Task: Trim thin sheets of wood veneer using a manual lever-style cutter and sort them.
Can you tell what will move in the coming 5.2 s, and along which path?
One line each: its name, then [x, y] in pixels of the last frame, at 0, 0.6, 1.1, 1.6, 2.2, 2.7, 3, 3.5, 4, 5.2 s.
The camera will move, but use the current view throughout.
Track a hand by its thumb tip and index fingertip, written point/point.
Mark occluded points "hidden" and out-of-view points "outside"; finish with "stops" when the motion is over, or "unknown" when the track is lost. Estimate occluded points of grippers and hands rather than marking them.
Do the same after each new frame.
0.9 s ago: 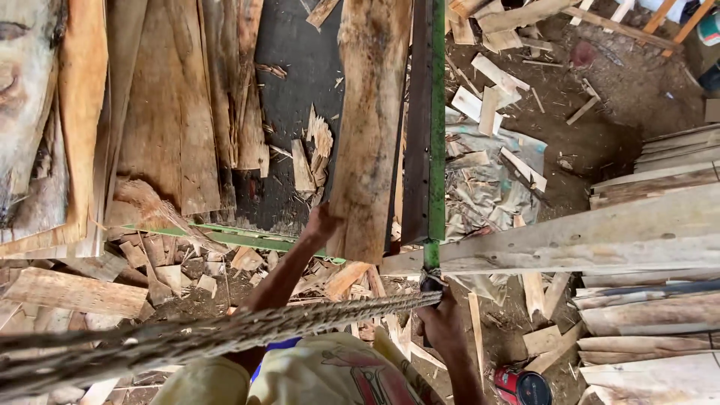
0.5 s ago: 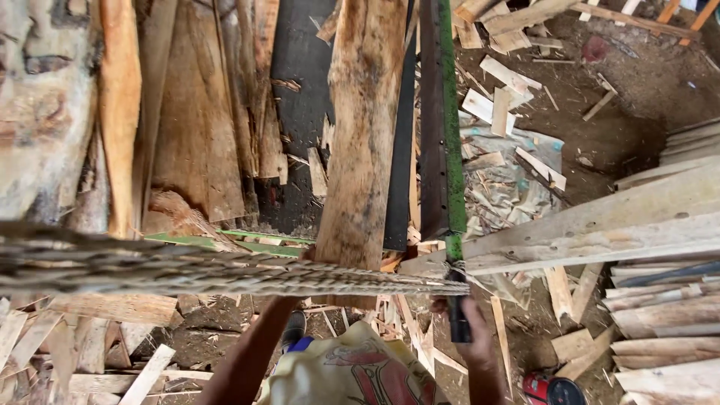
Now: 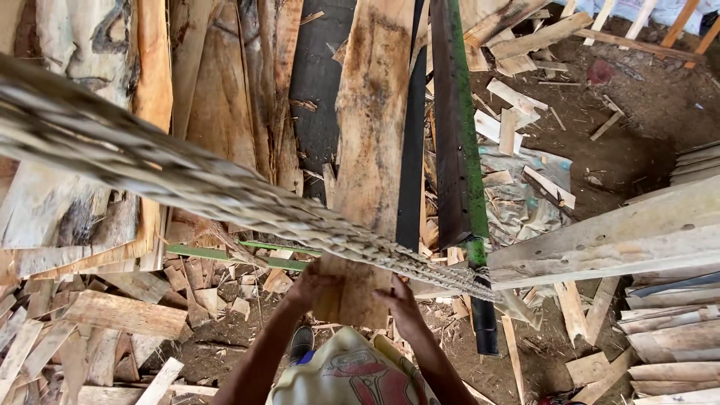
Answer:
long orange-brown veneer sheet: [369, 152] [313, 183] [314, 175] [346, 201] [359, 167] [319, 173] [349, 155] [359, 175] [363, 169] [375, 169]
narrow veneer offcut strip: hidden [405, 50] [405, 59] [403, 61] [401, 64] [384, 229] [411, 262] [411, 262] [411, 262] hidden
left hand: [329, 266]/[336, 258] [227, 358]/[233, 327] [274, 321]/[257, 298] [290, 332]/[298, 308] [308, 302]/[307, 276] [278, 194]/[294, 194] [328, 128]/[330, 128] [336, 218]/[331, 201] [320, 254]/[325, 239] [349, 239]/[356, 229]
right hand: [374, 291]/[389, 266] [330, 260]/[328, 257] [344, 230]/[344, 228] [406, 154]/[401, 158] [374, 217]/[376, 214] [419, 313]/[417, 304] [445, 332]/[445, 321] [493, 294]/[471, 283] [481, 318]/[482, 289] [453, 299]/[459, 273]

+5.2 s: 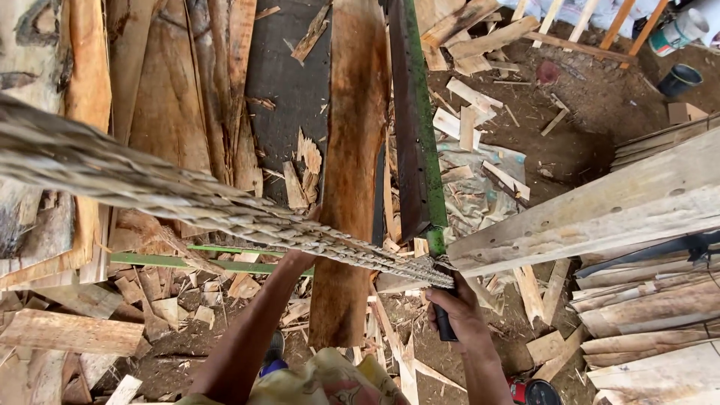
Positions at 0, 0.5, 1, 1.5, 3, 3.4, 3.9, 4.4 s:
long orange-brown veneer sheet: [351, 169] [350, 176] [351, 158] [356, 170] [360, 154] [358, 148] [373, 122] [372, 125]
green cutter lever with blade and black handle: [420, 146] [417, 146] [411, 147] [408, 144] [398, 154] [402, 145] [417, 137] [432, 130]
left hand: [328, 239]/[335, 229] [323, 233]/[329, 231] [329, 239]/[331, 226] [326, 254]/[323, 234] [337, 214]/[337, 190] [337, 240]/[331, 233] [353, 197]/[352, 187] [354, 195]/[345, 175]
right hand: [429, 291]/[435, 266] [421, 297]/[432, 281] [419, 294]/[430, 278] [423, 294]/[432, 283] [399, 314]/[407, 295] [406, 308]/[416, 283] [417, 298]/[427, 278] [426, 291]/[430, 276]

